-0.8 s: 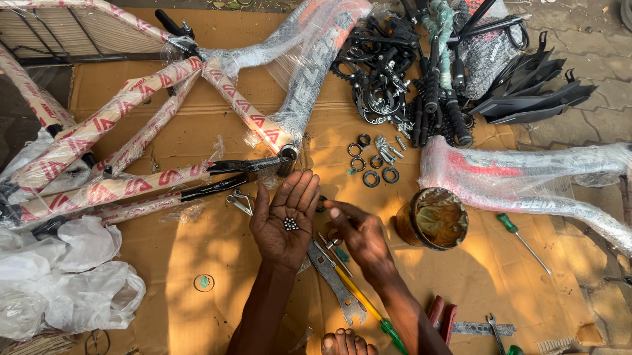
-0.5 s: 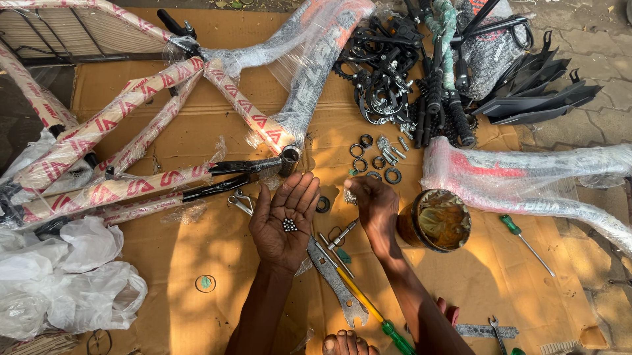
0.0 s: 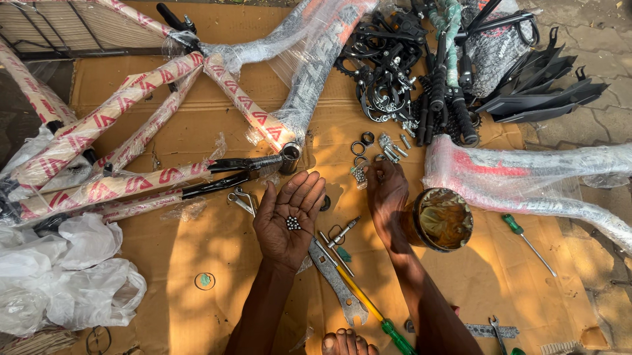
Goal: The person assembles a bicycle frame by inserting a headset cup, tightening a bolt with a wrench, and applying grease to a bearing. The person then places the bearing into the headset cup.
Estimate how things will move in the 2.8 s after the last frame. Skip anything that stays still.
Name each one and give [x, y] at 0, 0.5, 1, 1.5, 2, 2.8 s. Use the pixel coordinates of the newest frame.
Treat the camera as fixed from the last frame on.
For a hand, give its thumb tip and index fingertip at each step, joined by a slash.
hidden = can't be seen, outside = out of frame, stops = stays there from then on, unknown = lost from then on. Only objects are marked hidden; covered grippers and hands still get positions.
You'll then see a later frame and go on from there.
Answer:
bunch of loose steel ball bearings: [293, 223] [324, 233] [352, 242] hidden hidden hidden
dark metal bearing cup ring: [324, 203] [324, 202] [323, 200] [323, 199] [332, 193] [330, 189]
left hand: [266, 185]/[304, 174] [321, 190]/[353, 174] [323, 212]/[324, 194] [337, 199]/[330, 193] [318, 189]/[330, 193] [315, 190]/[328, 193]
right hand: [369, 167]/[375, 167] [345, 199]/[329, 201] [342, 248]/[335, 244] [356, 204]/[349, 196] [354, 200]/[344, 186] [338, 220]/[327, 193]

